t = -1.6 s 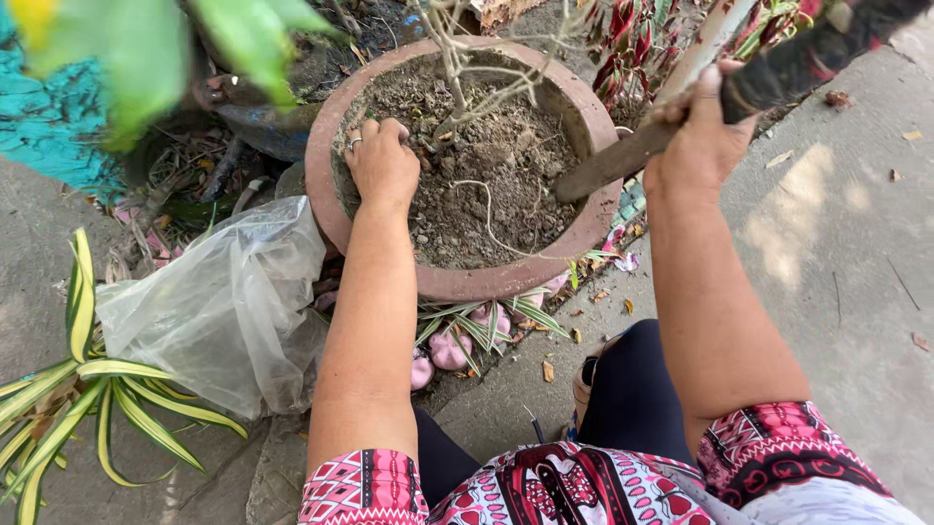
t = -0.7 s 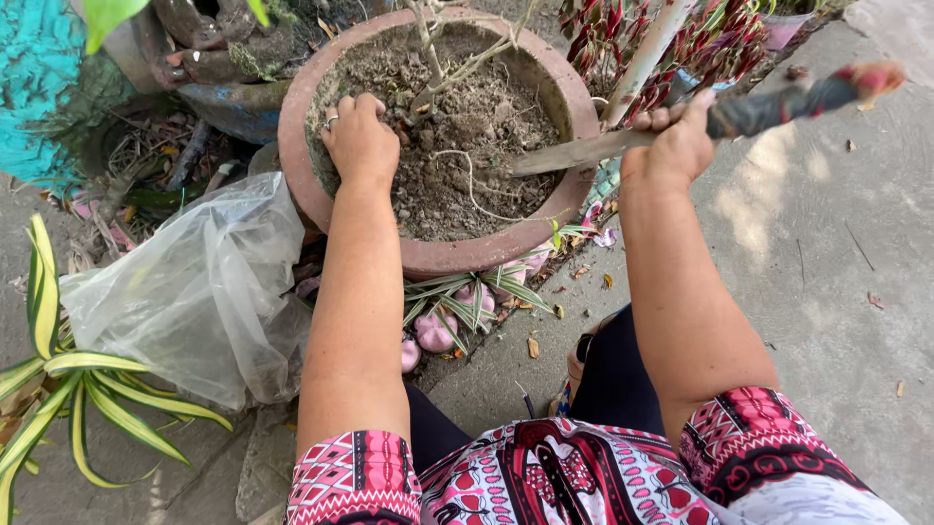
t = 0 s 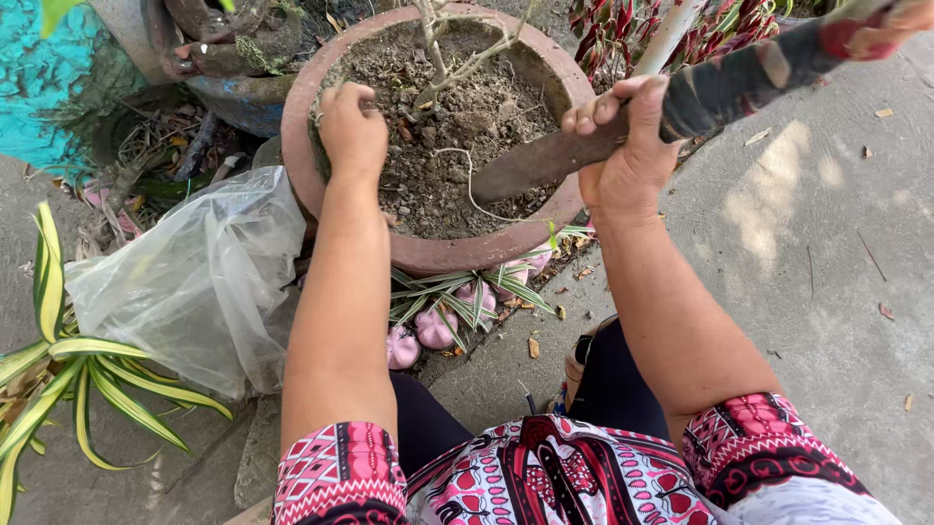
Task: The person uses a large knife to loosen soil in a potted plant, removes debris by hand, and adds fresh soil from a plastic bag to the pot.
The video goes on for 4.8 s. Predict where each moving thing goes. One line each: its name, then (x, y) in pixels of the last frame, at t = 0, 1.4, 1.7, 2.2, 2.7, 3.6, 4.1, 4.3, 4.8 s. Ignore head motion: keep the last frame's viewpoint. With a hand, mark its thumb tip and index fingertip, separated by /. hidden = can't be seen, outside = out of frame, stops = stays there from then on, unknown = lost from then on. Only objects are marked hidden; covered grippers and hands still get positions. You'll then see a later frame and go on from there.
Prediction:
large knife with a black wrapped handle: (649, 117) (403, 156) (373, 239) (385, 138) (376, 137) (418, 92) (451, 84) (482, 112) (541, 149)
left hand: (368, 113)/(369, 98) (333, 137)/(334, 97) (335, 131)/(338, 97) (364, 124)/(343, 105) (300, 112)/(306, 90) (358, 119)/(358, 95) (409, 166)/(397, 108) (398, 163)/(405, 112) (381, 155)/(386, 144)
right hand: (662, 91)/(631, 95) (349, 174)/(364, 166) (353, 253)/(348, 219) (333, 166)/(334, 148) (317, 139)/(321, 129) (379, 70)/(388, 73) (443, 81)/(459, 35) (518, 48)/(549, 12) (630, 98)/(630, 104)

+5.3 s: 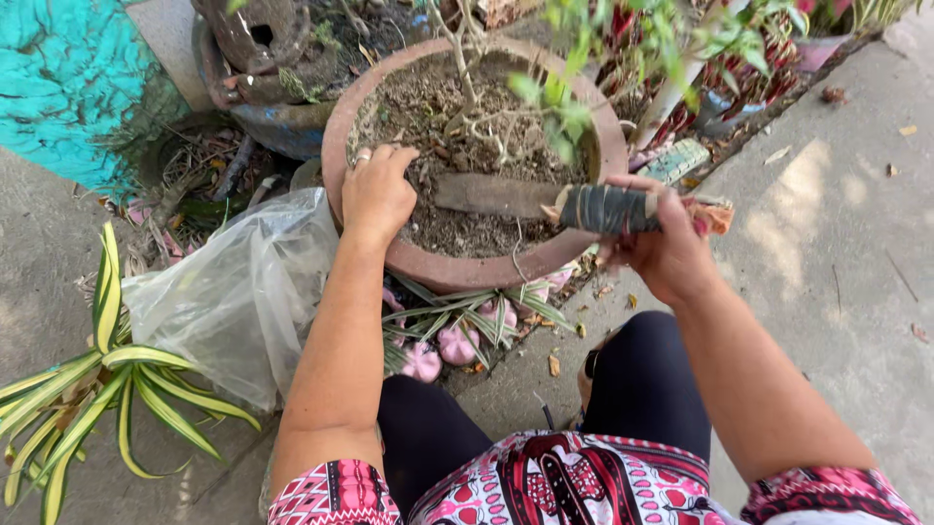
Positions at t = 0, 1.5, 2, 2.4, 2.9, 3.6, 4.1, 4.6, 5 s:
large knife with a black wrapped handle: (566, 206) (650, 171) (573, 182) (574, 191) (542, 156) (441, 106) (441, 50) (448, 88) (436, 121)
left hand: (397, 175)/(415, 152) (410, 156)/(395, 119) (419, 197)/(419, 170) (375, 151)/(362, 119) (332, 107)/(317, 73) (358, 102)/(352, 72) (359, 99)/(363, 72) (360, 58)/(372, 39) (400, 117)/(395, 89)
right hand: (670, 190)/(618, 181) (727, 207)/(666, 160) (626, 237)/(591, 195) (623, 221)/(596, 192) (571, 168)/(550, 157) (457, 139)/(462, 102) (452, 71)/(455, 33) (462, 99)/(466, 105) (469, 150)/(465, 130)

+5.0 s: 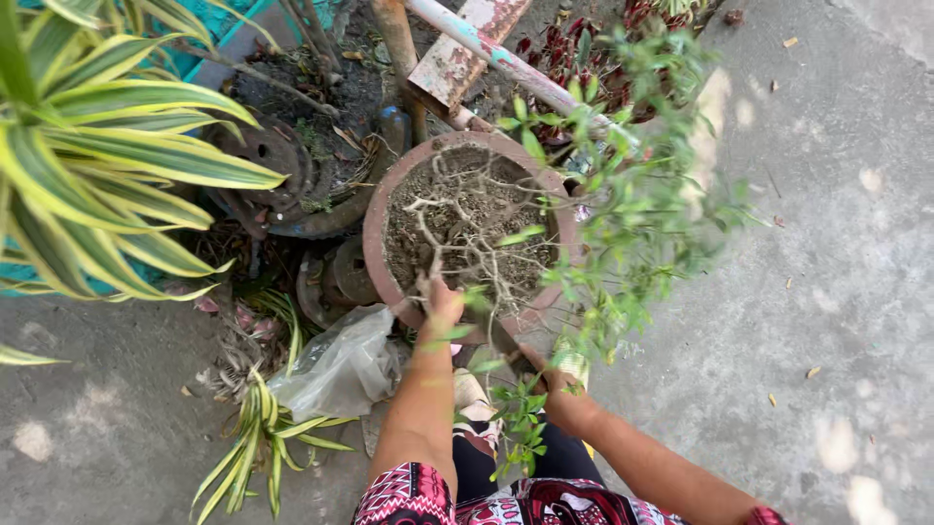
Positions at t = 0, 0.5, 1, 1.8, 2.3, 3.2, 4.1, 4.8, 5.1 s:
large knife with a black wrapped handle: (511, 351) (579, 347) (567, 364) (593, 357) (604, 341) (565, 355) (478, 339) (490, 334) (478, 342)
left hand: (455, 290)/(440, 264) (452, 292)/(439, 271) (439, 274)/(434, 281) (471, 298)/(446, 295) (471, 304)/(442, 296) (472, 281)/(454, 264) (420, 271)/(410, 236) (420, 262)/(408, 236) (427, 266)/(416, 243)
right hand: (540, 380)/(525, 348) (603, 368)/(594, 342) (585, 363)/(572, 342) (610, 358)/(593, 336) (628, 355)/(611, 329) (583, 383)/(574, 350) (492, 363)/(490, 338) (507, 363)/(506, 334) (486, 361)/(481, 342)

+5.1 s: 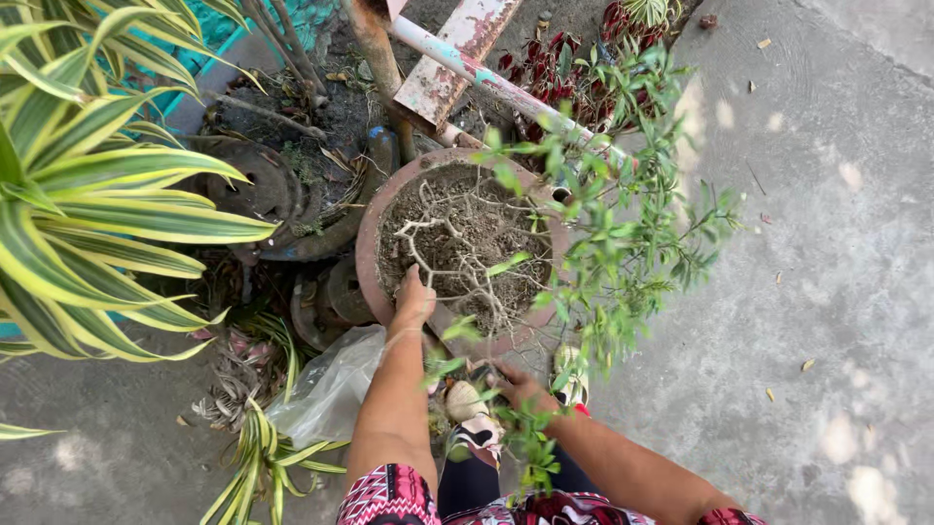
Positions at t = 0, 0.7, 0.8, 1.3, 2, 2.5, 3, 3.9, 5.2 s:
large knife with a black wrapped handle: (482, 365) hidden hidden hidden (530, 239) (546, 255) (575, 257) (562, 351) (482, 327)
left hand: (427, 288)/(414, 265) (431, 274)/(405, 258) (427, 274)/(409, 261) (410, 255)/(386, 255) (422, 267)/(408, 248) (433, 279)/(432, 270) (438, 284)/(424, 267) (393, 286)/(369, 271) (397, 293)/(382, 285)
right hand: (491, 384)/(486, 364) (603, 349)/(601, 344) (600, 346)/(591, 331) (588, 218)/(580, 215) (560, 236)/(556, 234) (568, 250)/(565, 252) (594, 240)/(590, 248) (585, 369)/(579, 352) (507, 336)/(506, 353)

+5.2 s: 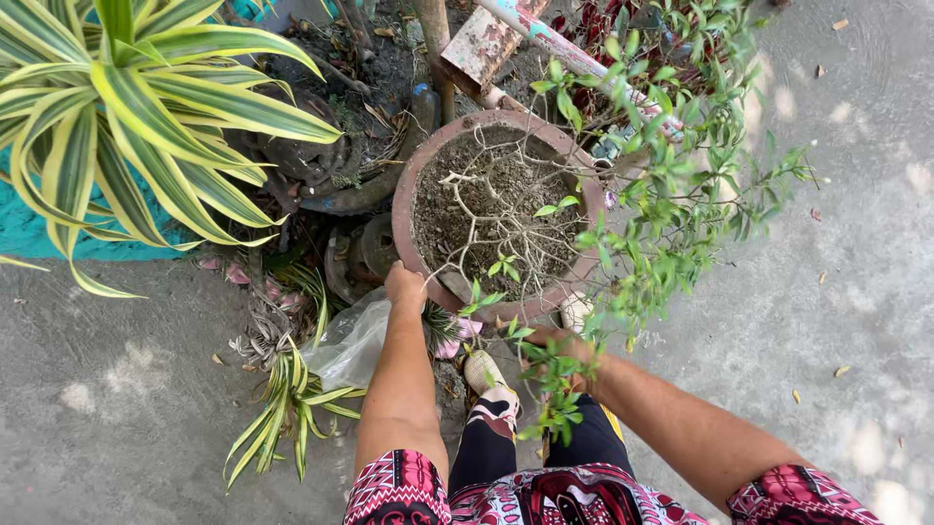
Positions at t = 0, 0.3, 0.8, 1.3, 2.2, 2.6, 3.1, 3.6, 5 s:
large knife with a black wrapped handle: (504, 321) (472, 332) (567, 338) (569, 313) (579, 325) (574, 303) (585, 311) (577, 319) (572, 310)
left hand: (418, 274)/(404, 263) (422, 276)/(402, 262) (433, 280)/(411, 257) (456, 299)/(424, 291) (472, 312)/(430, 305) (484, 321)/(450, 310) (480, 322)/(453, 309) (464, 306)/(442, 308) (464, 297)/(453, 292)
right hand: (528, 334)/(525, 350) (501, 348)/(485, 357) (580, 354)/(569, 343) (588, 331)/(592, 335) (604, 334)/(595, 319) (602, 317)/(616, 320) (597, 310)/(628, 331) (590, 324)/(575, 309) (597, 332)/(596, 313)

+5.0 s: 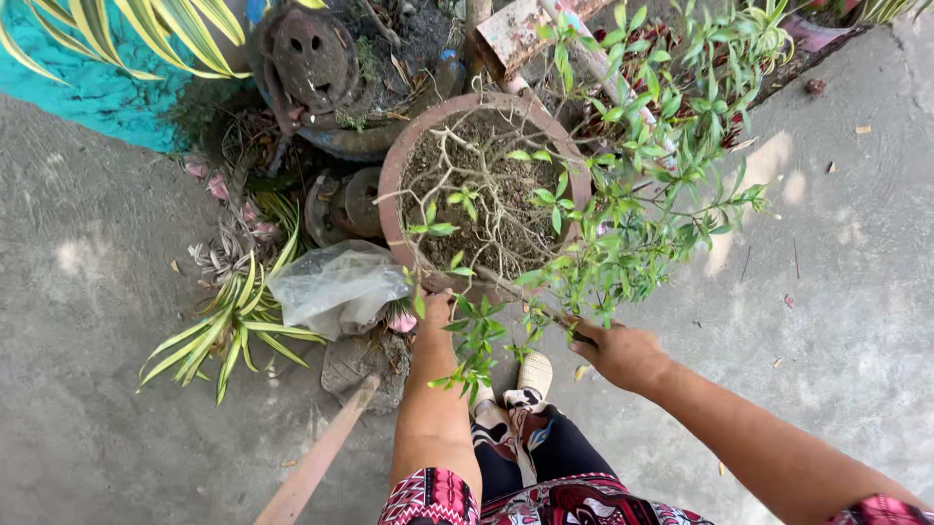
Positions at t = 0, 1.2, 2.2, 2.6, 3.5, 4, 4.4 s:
large knife with a black wrapped handle: (555, 318) (585, 286) (612, 297) (598, 305) hidden hidden (558, 225)
left hand: (448, 276)/(439, 268) (455, 264)/(421, 247) (443, 256)/(429, 247) (432, 249)/(426, 244) (417, 219)/(397, 215) (429, 218)/(422, 206) (424, 197)/(414, 181)
right hand: (573, 347)/(576, 329) (582, 303)/(591, 293) (617, 309)/(620, 305) (600, 301)/(609, 311) (538, 241)/(533, 227) (558, 229)/(554, 209) (569, 236)/(562, 213)

